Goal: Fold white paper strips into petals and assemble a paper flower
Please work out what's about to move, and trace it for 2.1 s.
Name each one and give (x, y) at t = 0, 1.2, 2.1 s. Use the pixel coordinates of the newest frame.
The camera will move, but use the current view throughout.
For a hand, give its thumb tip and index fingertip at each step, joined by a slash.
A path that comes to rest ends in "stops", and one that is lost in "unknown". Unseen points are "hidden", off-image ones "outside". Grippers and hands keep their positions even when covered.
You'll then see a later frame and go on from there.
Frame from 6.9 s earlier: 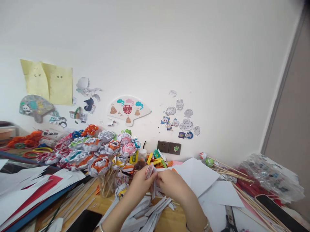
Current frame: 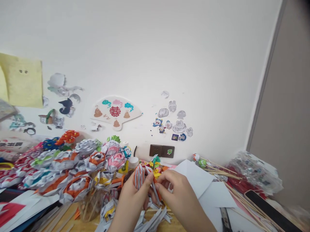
stack of folded white and orange paper petals: (142, 179) (119, 170) (119, 169)
left hand: (156, 171)/(152, 181) (134, 164)/(134, 174) (134, 162)/(134, 173)
right hand: (159, 185)/(157, 191) (176, 184)/(175, 183) (164, 175)/(162, 174)

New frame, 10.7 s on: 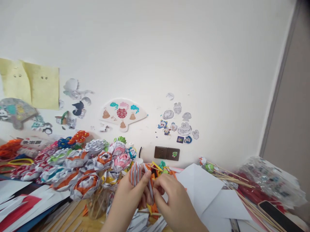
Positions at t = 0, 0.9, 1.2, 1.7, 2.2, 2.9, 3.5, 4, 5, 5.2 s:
stack of folded white and orange paper petals: (139, 177) (136, 175) (135, 174) (122, 170) (122, 170) (127, 172) (137, 177) (140, 179) (133, 174) (132, 173)
folded orange paper strip: (150, 185) (150, 186) (149, 188) (136, 179) (137, 180) (140, 183) (150, 187) hidden hidden hidden
folded white paper strip: hidden hidden hidden hidden hidden (158, 164) (150, 172) (150, 175) (146, 183) (146, 181)
left hand: (154, 170)/(150, 179) (150, 167)/(145, 158) (149, 166)/(143, 157) (135, 163)/(130, 154) (136, 161)/(130, 152) (140, 163)/(135, 156) (149, 167)/(144, 160) (153, 172)/(148, 163) (146, 164)/(143, 168) (145, 164)/(142, 163)
right hand: (157, 191)/(156, 198) (150, 185)/(156, 190) (152, 184)/(154, 188) (143, 221)/(139, 220) outside/(136, 221) (164, 170)/(160, 166) (159, 184)/(151, 176) (155, 187)/(150, 187) (153, 188)/(144, 182) (154, 190)/(144, 182)

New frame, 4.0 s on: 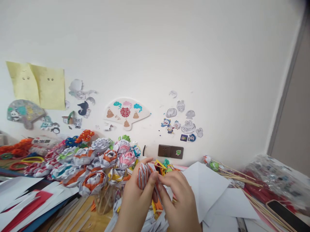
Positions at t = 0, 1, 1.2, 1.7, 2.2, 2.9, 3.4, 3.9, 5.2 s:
stack of folded white and orange paper petals: (145, 177) (138, 171) (137, 170) (145, 171) (138, 172) (138, 171) (164, 192) (166, 189) (173, 175)
folded white paper strip: (155, 173) (151, 180) (151, 178) hidden hidden hidden hidden hidden hidden
left hand: (158, 169)/(152, 161) (151, 162)/(148, 166) (150, 162)/(147, 160) (155, 166)/(157, 165) (145, 164)/(157, 162) (146, 162)/(151, 178) (176, 200)/(176, 202) (176, 197)/(180, 189) (170, 185)/(171, 170)
right hand: (161, 184)/(155, 184) (158, 185)/(150, 179) (159, 187)/(149, 179) (161, 189)/(151, 182) (151, 193)/(146, 182) (153, 195)/(143, 189) (159, 199)/(159, 188) (164, 184)/(163, 184) (177, 163)/(176, 170)

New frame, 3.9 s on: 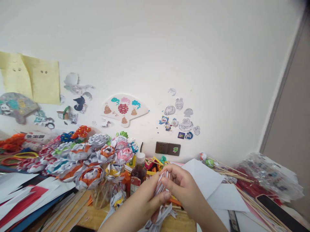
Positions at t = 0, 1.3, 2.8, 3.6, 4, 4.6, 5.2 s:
stack of folded white and orange paper petals: (162, 184) (169, 171) (171, 175) (168, 183) (165, 184) outside (168, 219)
left hand: (172, 191)/(177, 183) (166, 180)/(168, 166) (173, 176)/(175, 188) (172, 179)/(168, 192) (170, 180)/(167, 194) outside (172, 218)/(173, 228)
right hand: (161, 179)/(160, 179) (174, 159)/(173, 165) (175, 161)/(174, 166) (171, 169)/(170, 174) (171, 166)/(168, 167) (177, 199)/(174, 196) (219, 164)/(214, 166)

